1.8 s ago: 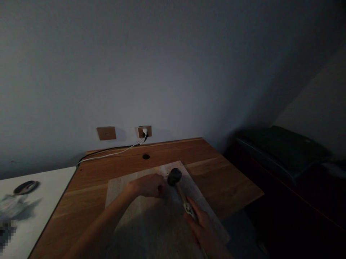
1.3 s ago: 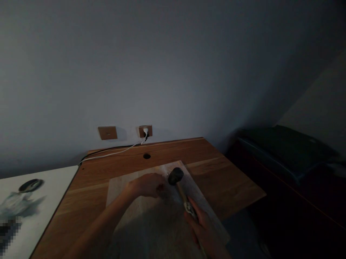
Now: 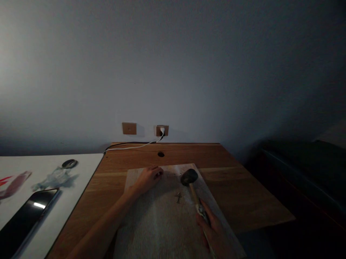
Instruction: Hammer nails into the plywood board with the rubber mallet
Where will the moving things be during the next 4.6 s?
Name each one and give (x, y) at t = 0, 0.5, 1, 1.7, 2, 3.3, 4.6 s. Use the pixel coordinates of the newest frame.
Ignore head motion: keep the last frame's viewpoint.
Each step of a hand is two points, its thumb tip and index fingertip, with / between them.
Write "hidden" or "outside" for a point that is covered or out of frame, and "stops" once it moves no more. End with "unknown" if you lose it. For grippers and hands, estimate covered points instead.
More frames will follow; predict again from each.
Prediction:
rubber mallet with black head: (196, 196) (196, 197) (195, 196) (178, 189) (176, 191) (187, 195) (193, 199)
left hand: (160, 176)/(163, 175) (159, 176)/(162, 175) (157, 178)/(162, 177) (156, 179)/(162, 175) (156, 179)/(162, 171) (158, 180)/(164, 170) (148, 179)/(154, 180)
right hand: (196, 211)/(198, 202) (197, 211)/(198, 201) (196, 211)/(197, 199) (177, 202)/(178, 188) (176, 203)/(176, 189) (189, 210)/(187, 196) (196, 213)/(195, 202)

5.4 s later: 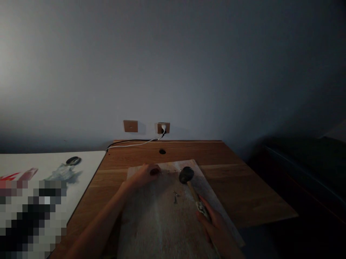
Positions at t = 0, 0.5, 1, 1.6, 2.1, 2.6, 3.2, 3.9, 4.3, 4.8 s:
rubber mallet with black head: (195, 195) (185, 191) (172, 186) (170, 189) (171, 189) (189, 191) (194, 196) (192, 195) (172, 187) (163, 188)
small metal nail: (159, 172) (156, 171) (155, 171) hidden hidden hidden hidden (152, 176) stops
left hand: (154, 176)/(161, 174) (153, 176)/(158, 171) (153, 176)/(159, 170) (153, 177)/(159, 167) (153, 176)/(159, 168) (156, 179)/(162, 169) (168, 185)/(173, 185) (148, 175)/(152, 174) (148, 176)/(154, 171) (145, 178)/(151, 164)
right hand: (198, 209)/(198, 197) (186, 204)/(187, 191) (171, 198)/(171, 184) (171, 202)/(169, 186) (172, 201)/(170, 185) (191, 206)/(190, 192) (196, 209)/(196, 198) (193, 208)/(194, 196) (173, 201)/(172, 186) (164, 200)/(162, 185)

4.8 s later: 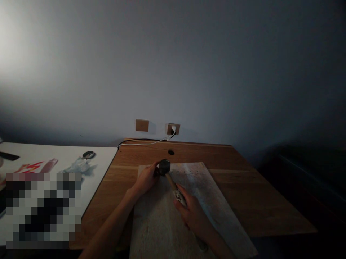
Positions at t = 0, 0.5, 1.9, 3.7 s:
rubber mallet with black head: (174, 188) (192, 191) (186, 195) (170, 189)
left hand: (155, 176)/(161, 163) (168, 183)/(173, 175) (154, 175)/(155, 174) (150, 178)/(155, 168)
right hand: (175, 200)/(172, 185) (194, 203)/(193, 189) (189, 210)/(187, 194) (173, 203)/(169, 188)

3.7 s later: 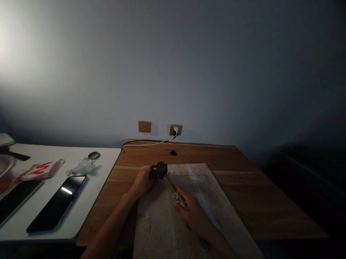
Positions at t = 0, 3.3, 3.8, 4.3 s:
rubber mallet with black head: (172, 189) (196, 205) stops
plywood board: (181, 216) (252, 193) (225, 199) (194, 214)
left hand: (153, 178)/(158, 169) (241, 250)/(241, 222) (190, 250)/(197, 226) (147, 224)/(151, 218)
right hand: (176, 203)/(171, 188) (310, 220)/(322, 219) (297, 247)/(300, 238) (270, 228)/(264, 225)

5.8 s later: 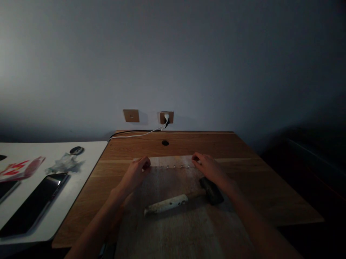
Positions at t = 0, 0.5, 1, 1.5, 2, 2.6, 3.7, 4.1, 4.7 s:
left hand: (148, 168)/(149, 167) (151, 166)/(154, 166) (153, 168)/(157, 167) (155, 168)/(158, 168) (154, 168)/(158, 166) (156, 168)/(158, 168) (159, 167)/(164, 169) (162, 166)/(162, 169) (159, 168)/(165, 169)
right hand: (194, 161)/(192, 162) (190, 163)/(191, 164) (189, 165)/(186, 166) (188, 165)/(186, 166) (187, 165)/(183, 165) (182, 165)/(180, 167) (175, 164)/(173, 168) (173, 165)/(169, 169) (169, 165)/(164, 167)

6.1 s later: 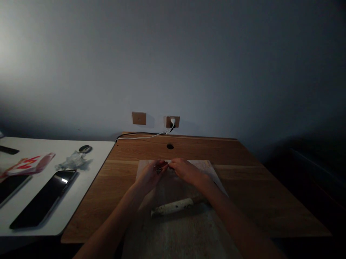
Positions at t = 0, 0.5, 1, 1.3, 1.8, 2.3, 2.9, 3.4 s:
bunch of small metal nails: (159, 170) (165, 173) hidden hidden hidden (193, 188) stops
left hand: (161, 160)/(162, 162) (165, 165)/(167, 164) (183, 181)/(180, 187) (186, 187)/(191, 191) (188, 189)/(194, 193) (189, 189)/(195, 192) (176, 190)/(180, 191) (160, 221)/(171, 211)
right hand: (174, 168)/(169, 171) (166, 166)/(159, 164) (199, 170)/(193, 163) (216, 193)/(209, 187) (223, 207)/(217, 201) (222, 208)/(215, 202) (218, 212)/(210, 214) (188, 228)/(184, 211)

